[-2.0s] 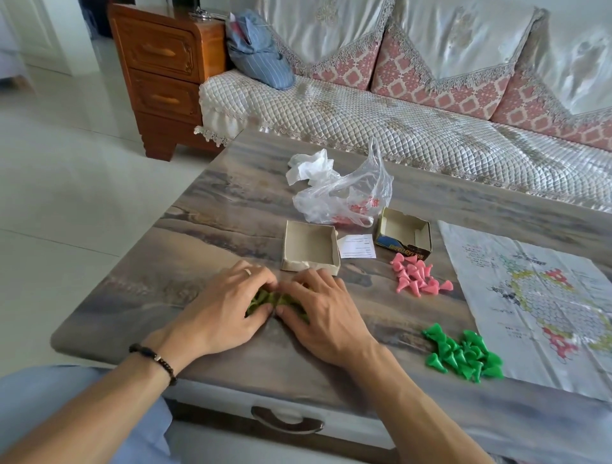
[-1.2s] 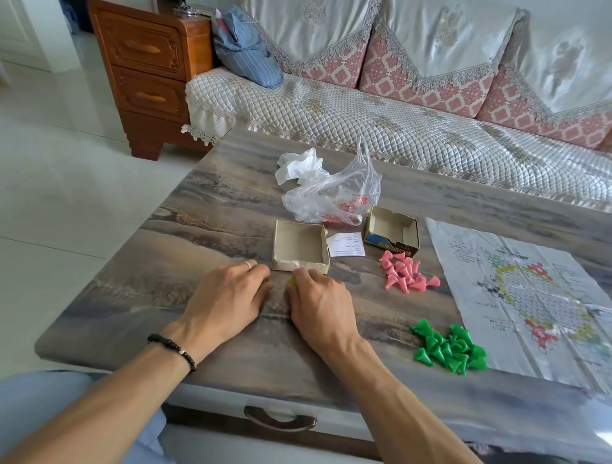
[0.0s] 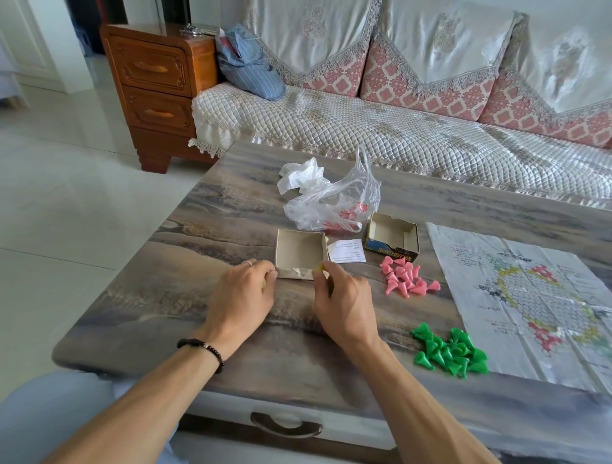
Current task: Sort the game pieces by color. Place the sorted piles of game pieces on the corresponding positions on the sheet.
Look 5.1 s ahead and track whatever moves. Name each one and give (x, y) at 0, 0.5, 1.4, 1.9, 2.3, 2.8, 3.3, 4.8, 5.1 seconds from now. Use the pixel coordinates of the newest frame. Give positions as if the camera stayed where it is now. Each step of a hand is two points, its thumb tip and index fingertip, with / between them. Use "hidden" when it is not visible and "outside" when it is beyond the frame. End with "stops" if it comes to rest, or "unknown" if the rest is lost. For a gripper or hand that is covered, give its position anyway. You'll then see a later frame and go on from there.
pile of yellow game pieces: (318, 269) (421, 258) (489, 290) (500, 291) (493, 291) (488, 287) stops
pile of green game pieces: (450, 350) (450, 350) (450, 350) (450, 350) (450, 350) (450, 350) (450, 350) (437, 344) (436, 347)
left hand: (268, 272)/(270, 278) (431, 249)/(432, 264) (475, 251)/(472, 265) (498, 276)/(481, 257) (505, 319)/(490, 264) (494, 301)/(483, 264) (491, 297)/(483, 258) (437, 338)/(417, 334) (435, 336)/(417, 335)
right hand: (319, 270)/(322, 279) (490, 239)/(492, 260) (500, 268)/(487, 265) (534, 280)/(523, 290) (529, 279)/(518, 288) (495, 256)/(505, 273) (518, 268)/(517, 285) (443, 336)/(458, 346) (446, 336)/(463, 352)

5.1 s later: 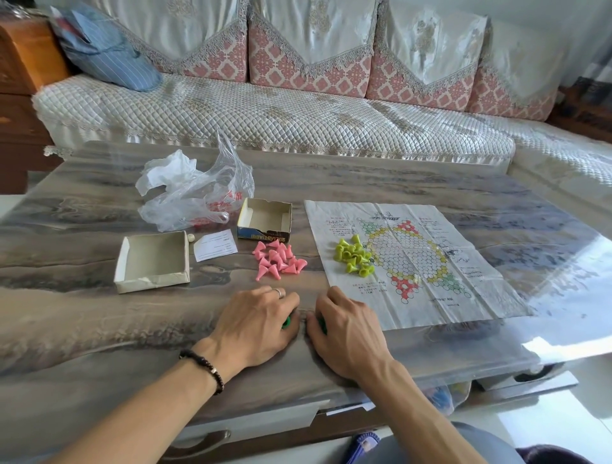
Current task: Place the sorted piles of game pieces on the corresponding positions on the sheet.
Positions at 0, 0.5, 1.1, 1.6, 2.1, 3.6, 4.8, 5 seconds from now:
pile of green game pieces: (304, 322) (311, 312) (347, 274) (457, 281) (454, 287) (458, 297) stops
left hand: (299, 312)/(282, 316) (297, 294)/(278, 308) (361, 263)/(349, 281) (473, 271)/(458, 275) (488, 306)/(460, 264) (454, 302)/(443, 258) (304, 283)/(289, 246) (286, 283)/(270, 235)
right hand: (310, 310)/(326, 321) (307, 304)/(327, 317) (407, 255)/(418, 281) (475, 258)/(491, 267) (467, 246)/(464, 269) (470, 262)/(467, 256) (340, 269)/(351, 233) (309, 266)/(308, 239)

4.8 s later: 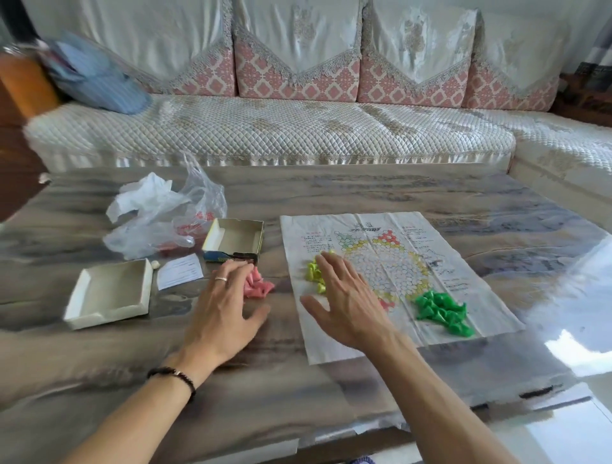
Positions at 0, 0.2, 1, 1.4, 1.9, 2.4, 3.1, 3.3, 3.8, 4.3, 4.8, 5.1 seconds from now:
pile of pink game pieces: (256, 283) (246, 283) hidden hidden (251, 286) (279, 251) (399, 206) (399, 219) (396, 231) (397, 235) (396, 232) (397, 230)
left hand: (268, 308)/(253, 269) (250, 309)/(235, 258) (225, 296)/(217, 298) (220, 294)/(206, 305) (221, 275)/(204, 295) (231, 271)/(211, 290) (382, 202)/(373, 216) (384, 204)/(380, 218) (381, 198)/(386, 208) (386, 243)/(389, 219) (392, 252)/(388, 230) (396, 240)/(393, 225)
right hand: (302, 293)/(317, 252) (271, 291)/(273, 261) (236, 286)/(245, 286) (241, 283)/(255, 293) (249, 283)/(260, 290) (275, 249)/(282, 272) (412, 204)/(410, 217) (403, 207)/(404, 224) (409, 205)/(403, 220) (405, 250)/(409, 237) (409, 248)/(410, 239) (403, 240)/(406, 230)

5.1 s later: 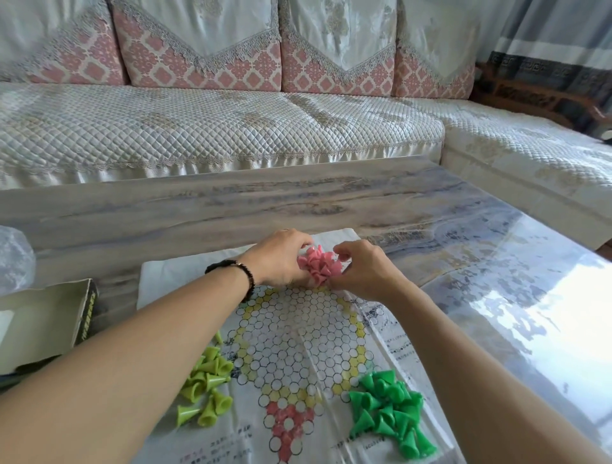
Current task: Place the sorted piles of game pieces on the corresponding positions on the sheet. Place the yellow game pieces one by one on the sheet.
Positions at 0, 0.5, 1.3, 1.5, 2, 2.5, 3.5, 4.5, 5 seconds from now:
yellow cone game piece: hidden hidden (218, 377) (222, 373) (246, 325) (234, 328) stops
yellow cone game piece: hidden hidden (212, 332) (212, 332) (212, 332) (212, 332) (266, 316) (246, 337) (236, 345)
left hand: (319, 281)/(315, 256) (198, 332)/(195, 287) outside/(161, 344) outside/(162, 343) outside/(159, 340) outside/(159, 343) outside/(155, 341) outside/(154, 342) outside/(153, 342)
right hand: (329, 279)/(334, 260) (268, 312)/(273, 283) (219, 377)/(218, 358) (231, 361)/(229, 358) (252, 321)/(248, 315) (243, 314)/(237, 290) (254, 323)/(264, 308) (247, 340)/(247, 332) (206, 402)/(208, 408)

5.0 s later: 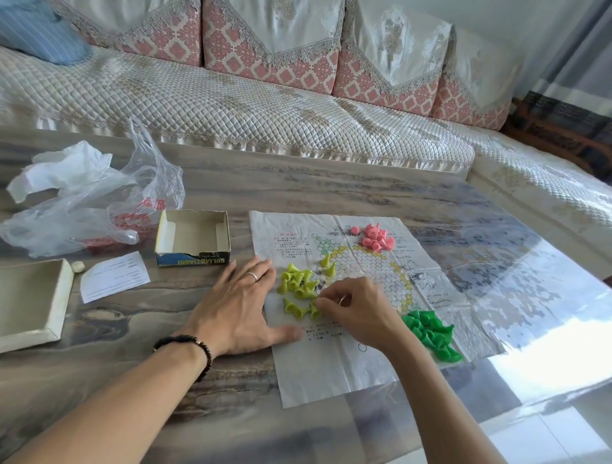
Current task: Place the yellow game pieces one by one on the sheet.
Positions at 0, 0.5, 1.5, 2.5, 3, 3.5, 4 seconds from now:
yellow cone game piece: (318, 306) (343, 297) (334, 280) stops
yellow cone game piece: (315, 315) (315, 315) (315, 315) (337, 292) stops
yellow cone game piece: (299, 313) (299, 313) (299, 313) (299, 313) (299, 313) (300, 310) (356, 299)
left hand: (306, 333)/(277, 258) (305, 333)/(277, 258) (305, 333)/(278, 261) (304, 332)/(276, 261) (304, 334)/(276, 261) (299, 343)/(273, 259) (297, 345)/(273, 265)
right hand: (318, 297)/(316, 302) (347, 295)/(344, 294) (328, 293)/(333, 306) (342, 292)/(341, 289) (342, 289)/(343, 285) (303, 313)/(294, 302) (349, 301)/(352, 301)

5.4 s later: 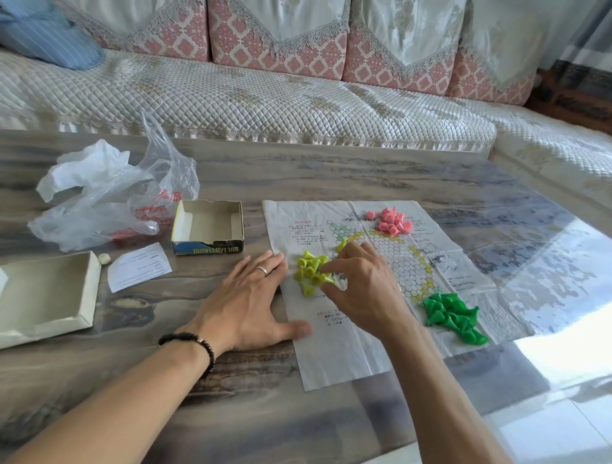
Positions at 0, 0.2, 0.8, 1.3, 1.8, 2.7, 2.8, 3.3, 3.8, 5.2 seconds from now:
yellow cone game piece: (323, 277) (326, 279) (345, 218) (339, 238) (342, 244) (334, 231) (338, 232) (346, 218) (343, 246) hidden
right hand: (320, 281)/(318, 266) (316, 282)/(314, 268) (347, 215)/(336, 209) (342, 232)/(333, 237) (334, 249)/(324, 241) (332, 227)/(336, 227) (337, 226)/(341, 224) (351, 212)/(335, 212) (350, 239)/(340, 244) (332, 260)/(326, 265)

